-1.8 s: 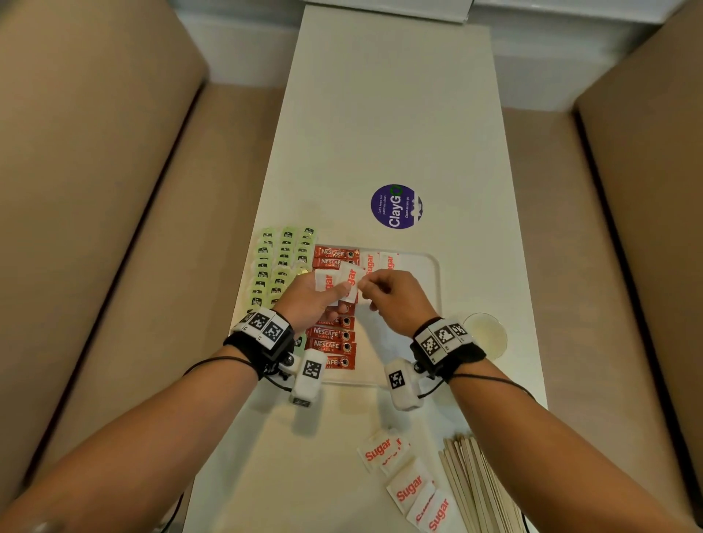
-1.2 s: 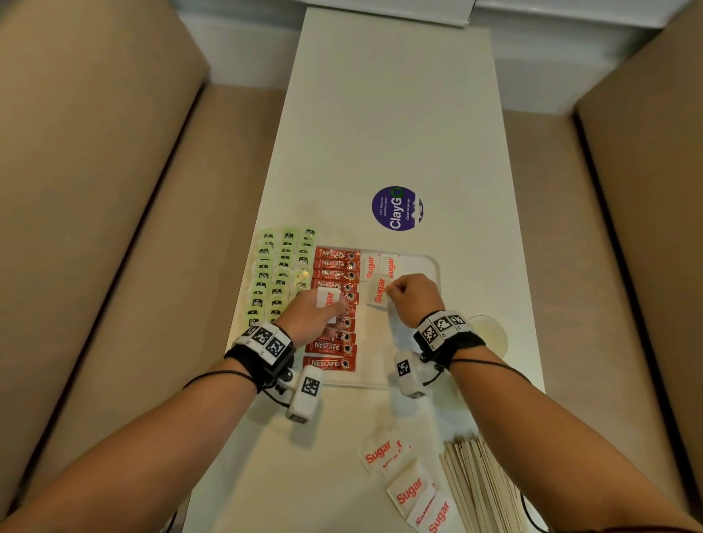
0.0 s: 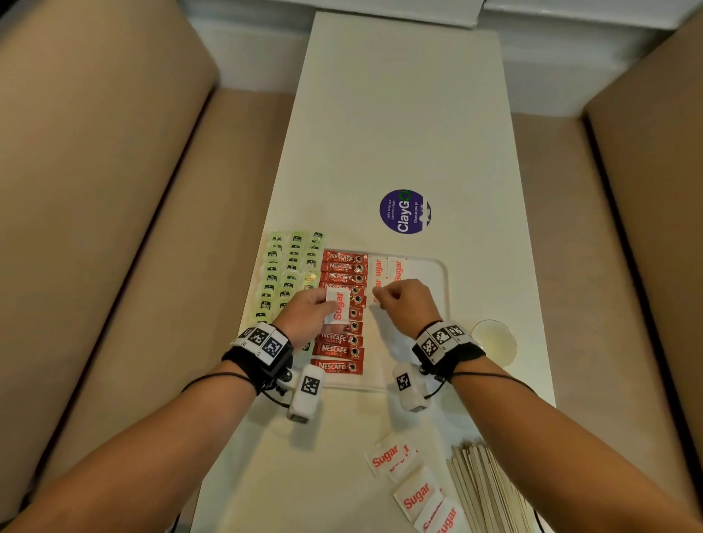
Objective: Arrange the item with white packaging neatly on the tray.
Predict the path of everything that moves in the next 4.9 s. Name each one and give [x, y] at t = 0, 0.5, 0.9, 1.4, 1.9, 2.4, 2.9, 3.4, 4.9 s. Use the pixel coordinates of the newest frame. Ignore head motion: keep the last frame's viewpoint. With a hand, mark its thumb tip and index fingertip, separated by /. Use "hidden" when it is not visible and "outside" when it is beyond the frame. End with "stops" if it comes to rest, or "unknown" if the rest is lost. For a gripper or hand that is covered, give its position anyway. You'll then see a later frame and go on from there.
white sugar packet: [338, 306] [374, 306] [400, 291] stops
white sugar packet: [384, 455] [384, 455] [384, 455] [384, 455] [384, 455] [384, 455] [384, 455] [390, 457] [390, 394]
white sugar packet: [402, 460] [402, 460] [402, 460] [402, 460] [402, 460] [402, 460] [402, 460] [403, 466] [380, 386]
left hand: [338, 303]/[349, 298] [361, 310]/[367, 303] [374, 301]/[373, 283] [373, 297]/[379, 273] [374, 297]/[378, 272] [376, 313]/[378, 298] [381, 411]/[381, 391] [383, 467]/[393, 415] [384, 383]/[385, 383]
right hand: [377, 287]/[383, 311] [384, 301]/[383, 316] [410, 288]/[410, 300] [406, 289]/[413, 303] [402, 287]/[409, 300] [401, 292]/[405, 299] [406, 414]/[408, 402] [399, 476]/[417, 443] [396, 378]/[388, 382]

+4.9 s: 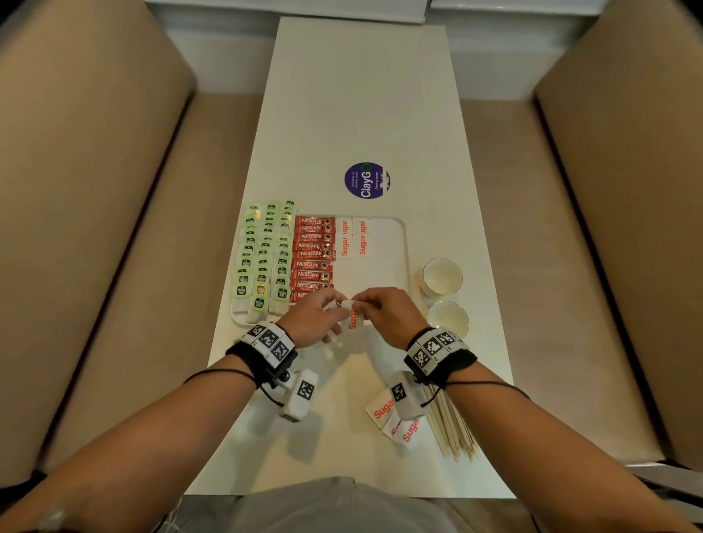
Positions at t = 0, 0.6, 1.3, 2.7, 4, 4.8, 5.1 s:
white sugar packet: [353, 315] [344, 289] [347, 267] [344, 261] stops
white sugar packet: [344, 310] [318, 275] [306, 261] [324, 270] [364, 261] stops
left hand: [347, 306]/[348, 307] [335, 276]/[334, 281] [314, 268]/[317, 258] [322, 260]/[322, 259] [342, 269]/[343, 252] [342, 275]/[344, 266] [357, 320]/[358, 309]
right hand: [357, 303]/[351, 307] [352, 285]/[351, 294] [354, 263]/[355, 276] [336, 262]/[335, 269] [372, 257]/[373, 269] [362, 253]/[367, 261] [369, 306]/[370, 302]

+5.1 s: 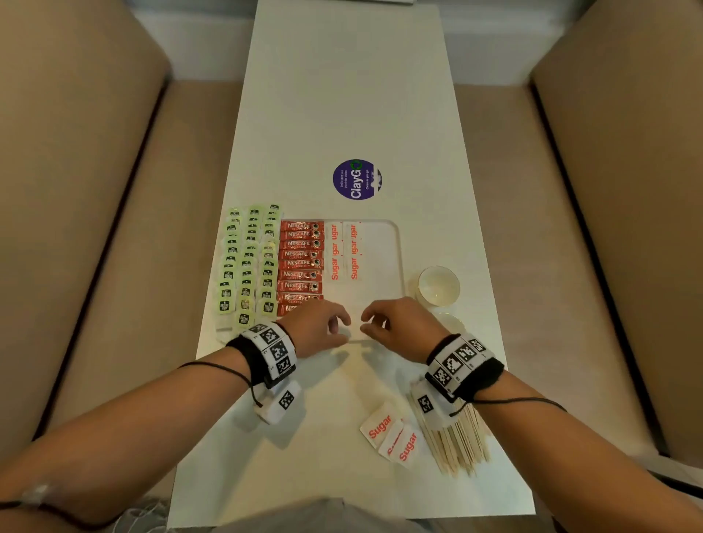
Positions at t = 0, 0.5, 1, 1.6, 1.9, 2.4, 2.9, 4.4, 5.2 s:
white sugar packet: [408, 446] [408, 446] [380, 430] [339, 391] [330, 382] [331, 384] [329, 375] [344, 300] [336, 288]
white sugar packet: [393, 440] [393, 440] hidden hidden hidden hidden hidden [302, 309] [300, 306]
white sugar packet: [379, 425] [379, 425] [366, 411] [326, 391] [315, 387] [312, 391] [302, 394] stops
left hand: [349, 337]/[350, 325] [373, 421]/[380, 397] [362, 417]/[368, 389] [328, 387]/[317, 384] [319, 379]/[304, 381] [320, 382]/[309, 382] [331, 388]/[328, 362] [310, 307]/[317, 311] [300, 300]/[310, 296]
right hand: [362, 325]/[363, 319] [408, 438]/[397, 396] [382, 422]/[378, 382] [341, 385]/[349, 371] [334, 371]/[342, 369] [335, 366]/[332, 362] [337, 357]/[335, 357] [352, 302]/[354, 316] [342, 288]/[348, 294]

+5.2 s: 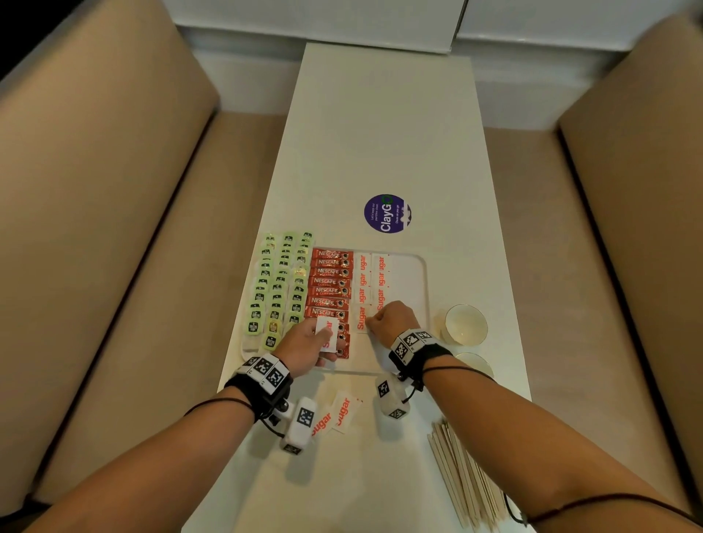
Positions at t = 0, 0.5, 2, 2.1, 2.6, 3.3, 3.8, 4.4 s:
white sugar packet: [327, 334] [333, 332] [383, 321] stops
white sugar packet: [321, 423] [321, 423] [321, 423] [321, 423] [321, 423] [316, 423] [320, 408] [321, 365]
white sugar packet: [345, 412] [345, 412] [345, 412] [345, 412] [345, 412] [342, 414] [339, 419] [347, 378]
left hand: [328, 328]/[338, 325] [326, 331]/[336, 330] [334, 395]/[331, 397] [332, 396]/[329, 397] [324, 410]/[322, 397] [323, 420]/[320, 408] [320, 397]/[312, 403] [340, 373]/[336, 375]
right hand: [368, 319]/[373, 325] [369, 317]/[374, 326] [393, 319]/[394, 334] [392, 317]/[393, 332] [363, 351]/[368, 347] [347, 409]/[339, 385] [348, 407]/[353, 407] [355, 351]/[359, 368]

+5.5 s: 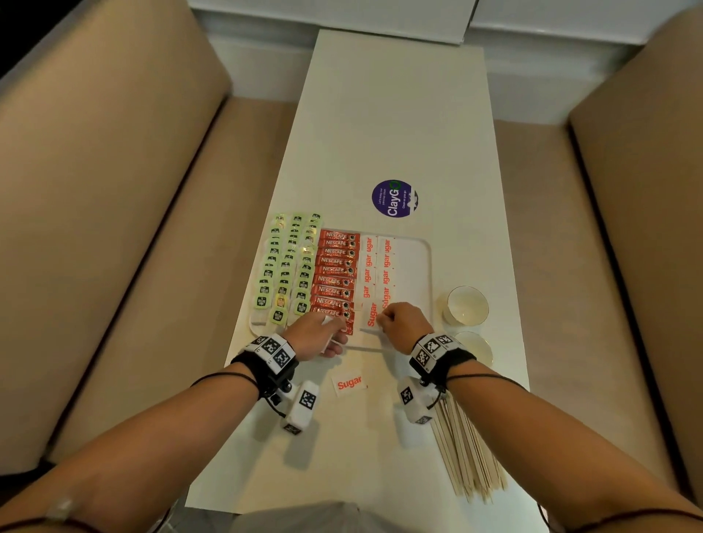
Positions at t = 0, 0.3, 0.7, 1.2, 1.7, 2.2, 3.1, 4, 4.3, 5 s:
white sugar packet: [328, 327] [328, 338] [325, 338] [326, 337] [343, 333] [369, 329] [385, 316] stops
left hand: [344, 323]/[346, 332] [340, 320]/[343, 333] [325, 319]/[339, 330] [324, 318]/[344, 324] [341, 323]/[347, 316] [361, 322]/[363, 313] [361, 321]/[363, 302] [362, 322]/[362, 298] stops
right hand: [379, 315]/[381, 327] [373, 319]/[377, 330] [370, 317]/[376, 328] [372, 315]/[379, 327] [358, 325]/[363, 342] [378, 320]/[379, 334] [393, 311]/[396, 327] [387, 310]/[396, 298] [383, 325]/[387, 309] [385, 319]/[393, 303]

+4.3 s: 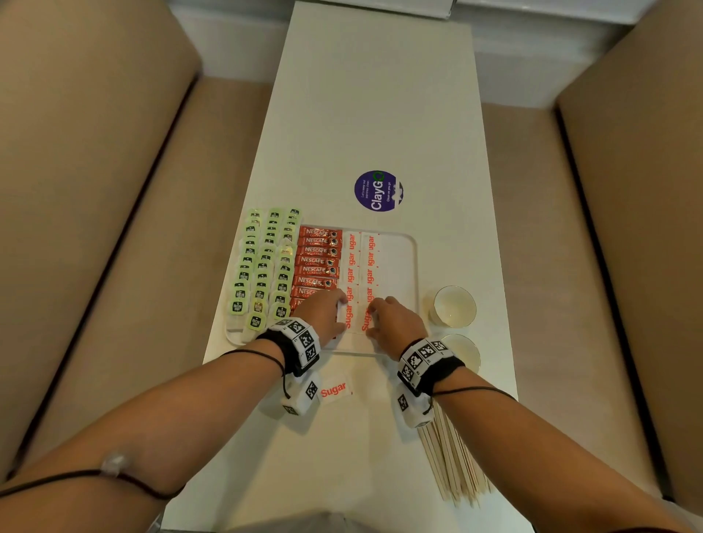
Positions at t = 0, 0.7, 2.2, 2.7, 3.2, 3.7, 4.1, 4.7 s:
white sugar packet: [334, 390] [334, 390] [335, 389] [338, 386] [348, 345] [363, 320] [358, 334] [359, 335]
left hand: [344, 325]/[346, 300] [344, 324]/[343, 297] [324, 394]/[328, 375] [327, 388]/[326, 391] [335, 352]/[335, 355] [341, 325]/[340, 321] [344, 331]/[346, 315] [350, 324]/[349, 317]
right hand: [367, 327]/[372, 311] [370, 321]/[377, 303] [339, 394]/[332, 368] [346, 386]/[349, 380] [356, 339]/[349, 334] [372, 313]/[369, 322] [366, 326]/[366, 335] [364, 322]/[374, 333]

